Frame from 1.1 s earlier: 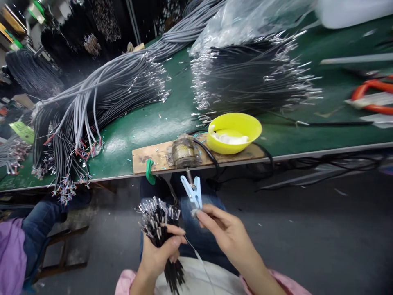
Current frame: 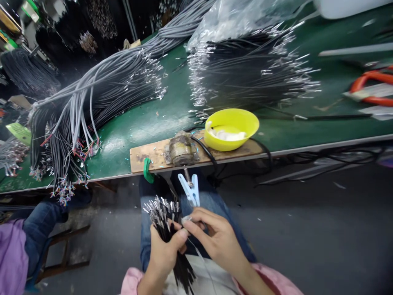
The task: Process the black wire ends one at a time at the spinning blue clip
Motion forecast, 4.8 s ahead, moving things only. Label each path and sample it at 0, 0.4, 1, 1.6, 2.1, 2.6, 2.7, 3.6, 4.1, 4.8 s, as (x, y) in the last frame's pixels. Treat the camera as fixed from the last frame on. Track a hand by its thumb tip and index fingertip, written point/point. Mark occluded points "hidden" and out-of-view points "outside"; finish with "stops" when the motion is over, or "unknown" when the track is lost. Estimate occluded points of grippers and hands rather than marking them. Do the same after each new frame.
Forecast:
bundle of black wires: (166, 227) (164, 227) (163, 223) (159, 216) (161, 216) stops
left hand: (183, 227)/(175, 231) (185, 223)/(177, 237) (184, 220)/(178, 228) (185, 219)/(178, 219) (185, 219)/(182, 223) (184, 218)/(173, 218) (185, 220)/(173, 219) (188, 223)/(184, 232) (187, 229)/(184, 239) (186, 221)/(189, 232)
right hand: (182, 217)/(191, 235) (185, 218)/(188, 233) (184, 211)/(190, 223) (193, 209)/(197, 217) (197, 209)/(198, 222) (194, 210)/(195, 224) (193, 210)/(195, 225) (190, 216)/(196, 233) (198, 223)/(193, 231) (193, 213)/(194, 226)

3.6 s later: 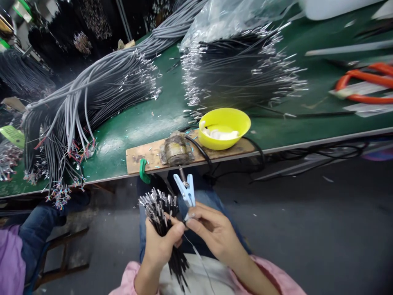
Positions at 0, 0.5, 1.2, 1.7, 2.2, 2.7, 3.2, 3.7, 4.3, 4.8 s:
bundle of black wires: (161, 219) (162, 219) (160, 219) (158, 219) (155, 215) (156, 216) (155, 225) (166, 236) (165, 229) (165, 231)
left hand: (184, 223)/(181, 233) (184, 230)/(181, 240) (182, 222)/(186, 232) (188, 231)/(187, 232) (185, 220)/(178, 222) (187, 227)/(183, 229) (175, 221)/(172, 222) (188, 243)/(178, 239) (191, 241)/(183, 238) (189, 238)/(187, 242)
right hand: (186, 216)/(193, 234) (194, 224)/(190, 232) (189, 213)/(191, 226) (184, 203)/(195, 214) (183, 177)/(175, 182) (190, 188)/(186, 200) (187, 216)/(193, 222) (181, 233)/(182, 245) (192, 231)/(190, 228) (193, 228)/(194, 243)

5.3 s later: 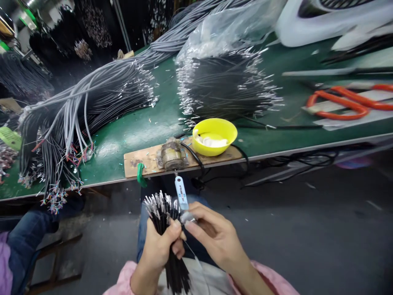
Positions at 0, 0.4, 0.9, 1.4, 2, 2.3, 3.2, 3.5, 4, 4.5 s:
bundle of black wires: (163, 220) (160, 220) (150, 216) (150, 211) (154, 224) (155, 227) (153, 219) (145, 215) (150, 209) (152, 208)
left hand: (177, 221)/(179, 230) (180, 219)/(175, 236) (182, 230)/(176, 230) (183, 222)/(177, 222) (171, 230)/(172, 241) (171, 230)/(170, 241) (184, 236)/(178, 238) (179, 230)/(174, 229) (183, 221)/(177, 221) (183, 219)/(178, 219)
right hand: (185, 222)/(184, 227) (186, 214)/(186, 226) (182, 189)/(188, 205) (181, 178)/(172, 188) (187, 237)/(170, 223) (177, 223)/(179, 237) (180, 220)/(186, 230) (183, 181)/(186, 202) (181, 179)/(173, 185) (187, 180)/(175, 195)

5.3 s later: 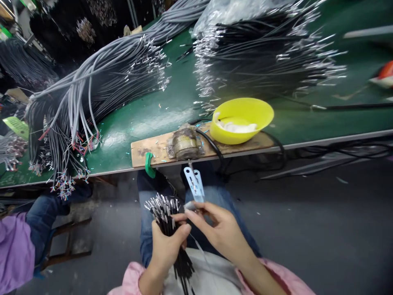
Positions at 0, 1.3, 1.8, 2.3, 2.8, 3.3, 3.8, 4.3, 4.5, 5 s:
bundle of black wires: (166, 220) (169, 213) (170, 211) (166, 213) (171, 215) (173, 218) (166, 213) (164, 214) (171, 213) (161, 209)
left hand: (192, 222)/(185, 216) (198, 223)/(188, 232) (197, 213)/(186, 222) (194, 217)/(181, 219) (187, 220)/(186, 229) (194, 226)/(188, 234) (194, 228)/(189, 229) (194, 222)/(187, 229) (191, 218)/(191, 228) (197, 229)/(189, 230)
right hand: (187, 208)/(186, 216) (189, 209)/(190, 225) (193, 204)/(196, 222) (193, 206)/(194, 222) (196, 205)/(195, 227) (193, 211)/(200, 226) (197, 215)/(197, 220) (204, 213)/(204, 225) (206, 213)/(202, 212) (198, 189)/(196, 200)

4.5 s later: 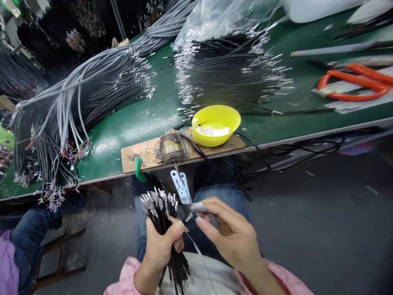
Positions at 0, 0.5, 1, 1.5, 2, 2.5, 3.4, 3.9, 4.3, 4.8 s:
bundle of black wires: (162, 217) (153, 214) (150, 204) (153, 204) (157, 217) (157, 223) (154, 224) (155, 223) (155, 220) (147, 212)
left hand: (181, 221)/(182, 231) (186, 231)/(180, 233) (185, 214)/(179, 216) (186, 215)/(181, 219) (173, 223)/(174, 232) (173, 228)/(171, 234) (169, 225)/(171, 233) (172, 225)/(173, 233) (171, 219)/(173, 228) (181, 225)/(172, 223)
right hand: (194, 214)/(190, 214) (184, 191)/(185, 202) (174, 168)/(179, 187) (185, 165)/(191, 188) (186, 208)/(185, 216) (180, 218)/(181, 229) (178, 221)/(183, 235) (182, 223)/(177, 233) (182, 221)/(179, 225) (183, 172)/(185, 194)

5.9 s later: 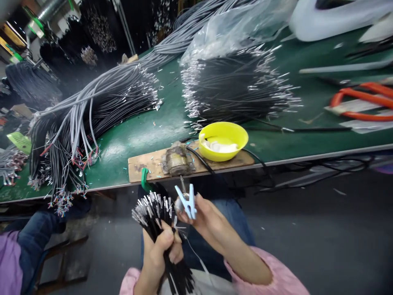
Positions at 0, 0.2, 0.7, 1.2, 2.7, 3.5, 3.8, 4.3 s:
bundle of black wires: (155, 221) (157, 225) (155, 232) (159, 232) (159, 215) (158, 241) (157, 249) (154, 241)
left hand: (169, 229)/(172, 239) (172, 232)/(177, 244) (176, 238)/(173, 246) (185, 243)/(178, 259) (194, 233)/(185, 239) (181, 248)/(176, 256) (185, 259)/(171, 254) (179, 246)/(169, 246)
right hand: (194, 195)/(180, 210) (189, 224)/(185, 227) (189, 231)/(188, 232) (186, 238)/(185, 242) (193, 175)/(179, 196) (183, 242)/(183, 242) (182, 245)/(189, 263) (188, 234)/(188, 246)

